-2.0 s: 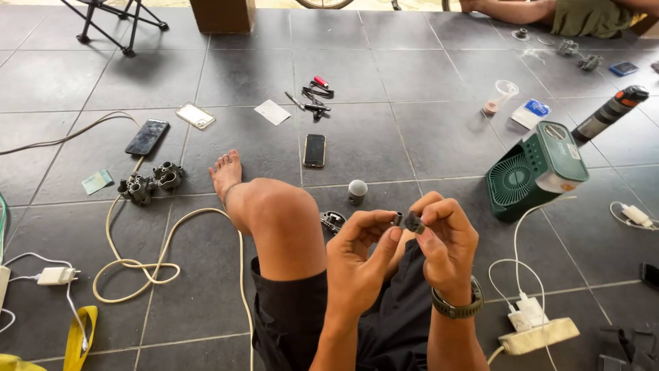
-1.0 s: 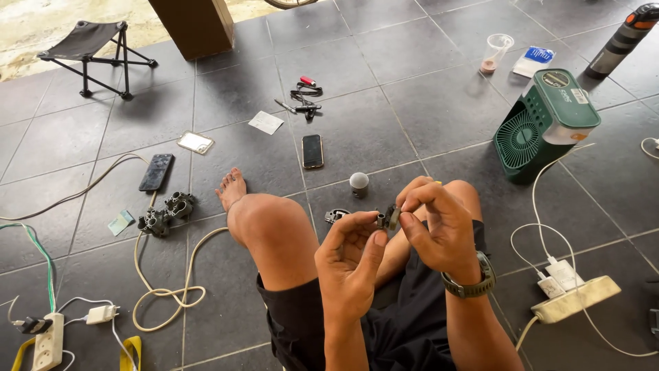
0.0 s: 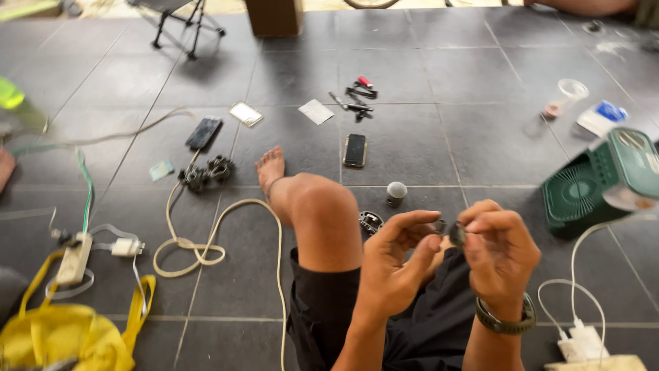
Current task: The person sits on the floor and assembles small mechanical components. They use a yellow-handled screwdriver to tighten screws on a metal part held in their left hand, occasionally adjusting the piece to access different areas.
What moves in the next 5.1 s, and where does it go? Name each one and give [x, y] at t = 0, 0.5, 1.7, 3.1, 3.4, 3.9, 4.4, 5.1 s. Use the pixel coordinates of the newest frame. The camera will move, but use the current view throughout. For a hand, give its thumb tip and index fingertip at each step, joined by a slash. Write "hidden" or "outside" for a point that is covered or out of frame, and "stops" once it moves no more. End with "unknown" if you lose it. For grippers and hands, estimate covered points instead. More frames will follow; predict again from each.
yellow-handled small brush: [458, 234] [457, 225] [493, 232] [479, 231] [479, 224] [466, 226] [458, 224] [456, 227]
left hand: [438, 239]/[436, 216] [436, 239]/[435, 217] [448, 238]/[442, 232] [447, 237]/[445, 234] [439, 233]/[441, 225] [444, 234]/[442, 216] stops
right hand: [470, 234]/[472, 229] [465, 223]/[472, 222] [460, 229]/[459, 226] [447, 224]/[453, 229] [448, 231]/[461, 207] [473, 222]/[472, 224] [470, 222]/[469, 224] [467, 227]/[467, 227]

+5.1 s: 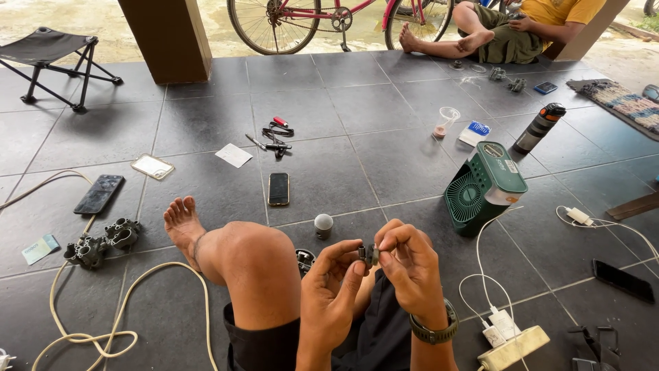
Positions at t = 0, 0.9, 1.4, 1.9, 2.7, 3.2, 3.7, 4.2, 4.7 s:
small cylindrical metal part: [361, 253] [361, 255] [363, 254] [356, 254] [362, 251] [363, 255] [363, 251] [380, 260] [381, 258]
yellow-handled small brush: [374, 254] [372, 255] [378, 256] [375, 245] [388, 239] [377, 238] [401, 249] [394, 247] [410, 257]
left hand: [362, 266]/[361, 244] [363, 267]/[362, 246] [365, 268]/[362, 245] [357, 266]/[357, 243] [363, 263]/[362, 242] [363, 268]/[363, 246] [363, 265]/[361, 241] [381, 274]/[377, 250] [384, 270]/[379, 252]
right hand: [383, 251]/[383, 251] [381, 249]/[380, 249] [388, 253]/[388, 252] [381, 244]/[380, 243] [394, 244]/[393, 237] [386, 241]/[387, 237] [407, 250]/[412, 245] [399, 249]/[403, 244] [409, 251]/[420, 250]

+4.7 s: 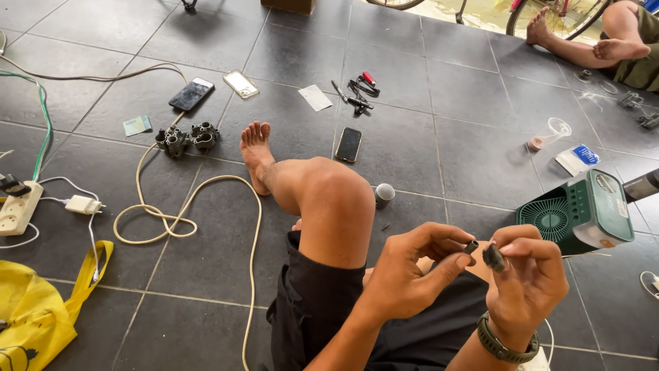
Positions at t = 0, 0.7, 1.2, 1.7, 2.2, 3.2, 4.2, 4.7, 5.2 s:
small cylindrical metal part: [471, 247] [473, 250] [472, 252] [472, 251] [467, 250] [453, 239] [440, 237] [441, 226] [438, 225]
yellow-handled small brush: [494, 258] [503, 267] [482, 249] [500, 255] [477, 246] [488, 233] [450, 240] [465, 247] [481, 227]
left hand: [470, 259]/[470, 241] [470, 263]/[472, 237] [468, 266]/[470, 242] [467, 263]/[470, 242] [465, 262]/[466, 238] [447, 249]/[456, 232] [442, 245]/[444, 220] [436, 238]/[438, 219] [431, 232]/[433, 223]
right hand: [495, 252]/[508, 255] [505, 262]/[515, 262] [481, 248]/[487, 246] [503, 253]/[511, 253] [479, 245]/[486, 244] [487, 237]/[499, 235] [462, 245]/[463, 244] [473, 251]/[477, 248] [479, 230]/[485, 229]

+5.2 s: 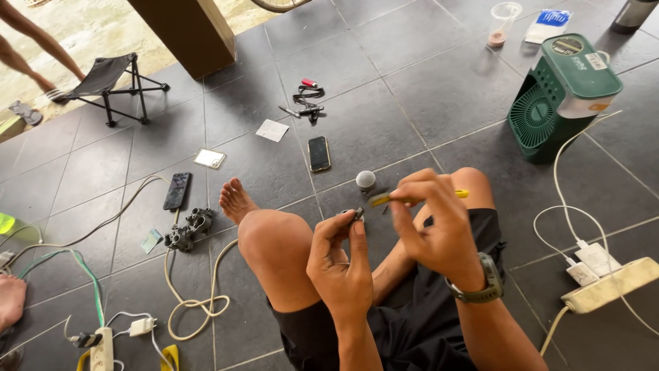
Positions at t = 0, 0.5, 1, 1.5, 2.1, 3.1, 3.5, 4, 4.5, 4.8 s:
small cylindrical metal part: [358, 214] [361, 215] [349, 219] [347, 224] [347, 222] [361, 237] [359, 240] [353, 226] stops
yellow-handled small brush: [391, 198] [387, 208] [378, 203] [375, 216] [376, 201] [402, 216] [402, 216] [385, 200] [377, 209] [375, 215]
left hand: [356, 224]/[353, 215] [357, 225]/[356, 216] [348, 232]/[344, 219] [344, 234]/[341, 226] [346, 233]/[316, 224] [361, 244]/[362, 233] [360, 247]/[360, 236] [357, 237]/[349, 221] [360, 237]/[350, 225] [363, 236]/[349, 225]
right hand: [392, 201]/[394, 198] [395, 211]/[395, 205] [391, 214]/[386, 205] [387, 221]/[379, 209] [390, 211]/[383, 201] [377, 238]/[368, 228] [378, 240]/[370, 230] [388, 216]/[379, 176] [381, 222]/[383, 205] [376, 227]/[379, 210]

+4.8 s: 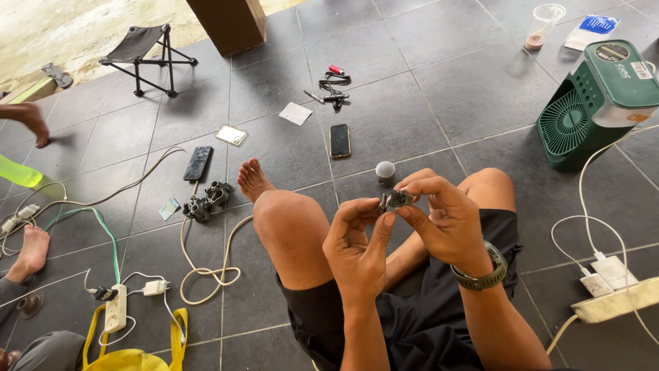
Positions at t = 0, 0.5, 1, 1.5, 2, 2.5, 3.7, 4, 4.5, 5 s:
right hand: [402, 210]/[408, 194] [400, 195]/[402, 187] [397, 196]/[398, 191] [401, 194]/[402, 190] [400, 199]/[401, 193] [411, 186]/[412, 180] [410, 192]/[409, 179] [415, 197]/[415, 184] [407, 194]/[404, 186] [416, 200]/[415, 192]

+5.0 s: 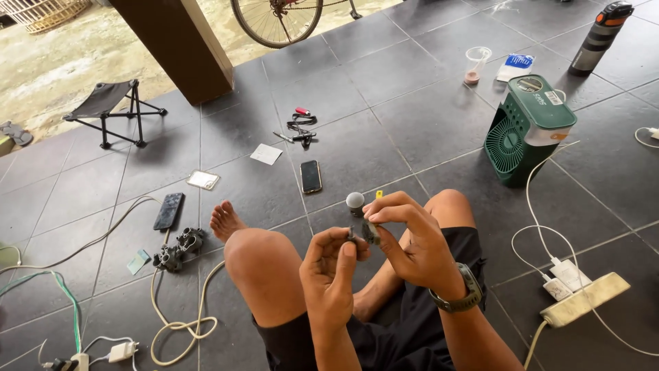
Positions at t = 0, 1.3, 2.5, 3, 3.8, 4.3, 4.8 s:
small cylindrical metal part: [350, 235] [354, 229] [359, 238] [340, 243] [350, 243] [344, 245] [350, 252]
yellow-handled small brush: [371, 229] [370, 222] [366, 233] [362, 221] [361, 232] [365, 229] [357, 228]
left hand: [349, 246]/[350, 234] [353, 241]/[350, 227] [364, 249]/[354, 235] [339, 254]/[337, 243] [350, 255]/[347, 243] [344, 256]/[343, 244] [349, 262]/[347, 251]

